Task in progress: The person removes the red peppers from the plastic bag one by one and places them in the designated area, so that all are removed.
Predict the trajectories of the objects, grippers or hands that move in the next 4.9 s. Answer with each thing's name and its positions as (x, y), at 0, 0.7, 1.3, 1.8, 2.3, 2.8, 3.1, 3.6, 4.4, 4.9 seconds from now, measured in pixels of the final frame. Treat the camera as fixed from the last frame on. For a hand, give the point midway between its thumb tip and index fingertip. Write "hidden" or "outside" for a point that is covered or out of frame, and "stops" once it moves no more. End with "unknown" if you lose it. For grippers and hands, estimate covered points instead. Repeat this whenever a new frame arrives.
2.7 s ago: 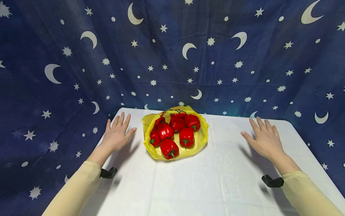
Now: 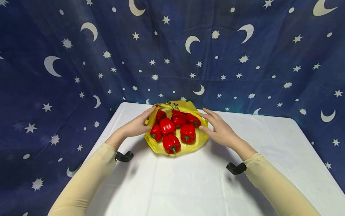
left hand: (155, 117) (156, 116) (157, 115) (163, 114) (166, 110) stops
right hand: (200, 121) (190, 129) (193, 130) (194, 129) (193, 130) (193, 129) (191, 131) (189, 132) (187, 132) (186, 132)

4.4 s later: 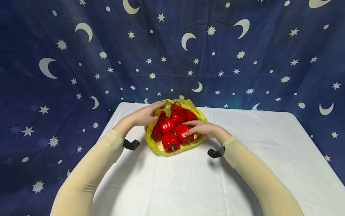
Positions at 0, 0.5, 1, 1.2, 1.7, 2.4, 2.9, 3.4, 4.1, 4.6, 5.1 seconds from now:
red bell pepper: (184, 134) (184, 134) (185, 133) (185, 132) (189, 130) (214, 118) (227, 115) (230, 120) (229, 121) stops
right hand: (185, 130) (185, 130) (184, 131) (184, 130) (190, 126) (217, 114) (230, 110) (233, 115) (231, 117) stops

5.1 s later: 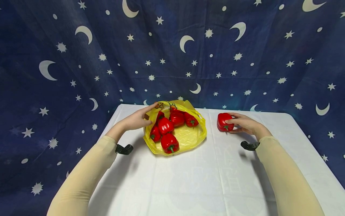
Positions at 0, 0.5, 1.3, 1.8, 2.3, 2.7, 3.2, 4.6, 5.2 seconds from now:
right hand: (229, 118) (229, 118) (241, 103) (224, 106) (205, 119) (193, 129) (184, 133) (173, 139) (172, 140)

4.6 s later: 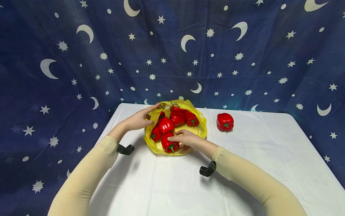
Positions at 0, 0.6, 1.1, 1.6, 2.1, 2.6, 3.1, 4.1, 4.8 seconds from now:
red bell pepper: (170, 143) (170, 143) (164, 147) (165, 147) (166, 147) (174, 141) (171, 143) (177, 141) (193, 133)
right hand: (173, 138) (172, 139) (177, 136) (170, 141) (168, 146) (176, 140) (173, 141) (179, 138) (197, 130)

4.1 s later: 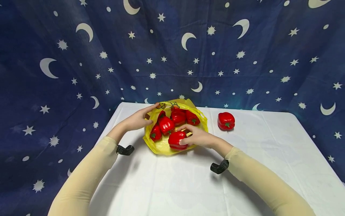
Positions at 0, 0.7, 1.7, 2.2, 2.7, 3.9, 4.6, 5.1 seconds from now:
red bell pepper: (178, 140) (193, 132) (238, 114) (248, 115) (248, 119) (248, 121) (247, 122) (244, 122)
right hand: (180, 138) (197, 129) (243, 110) (254, 111) (255, 115) (255, 117) stops

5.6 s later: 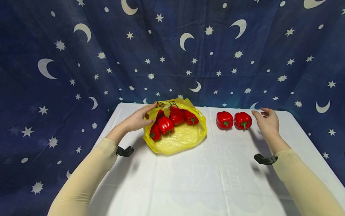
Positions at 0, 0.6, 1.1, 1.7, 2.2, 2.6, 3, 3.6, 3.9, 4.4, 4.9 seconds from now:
red bell pepper: (166, 125) (166, 125) (166, 125) (166, 125) (166, 126) (166, 125) (165, 125) (171, 131) (173, 133) stops
right hand: (263, 109) (233, 105) (201, 117) (180, 123) (172, 124) (167, 126) (165, 126) (172, 130) (175, 132) stops

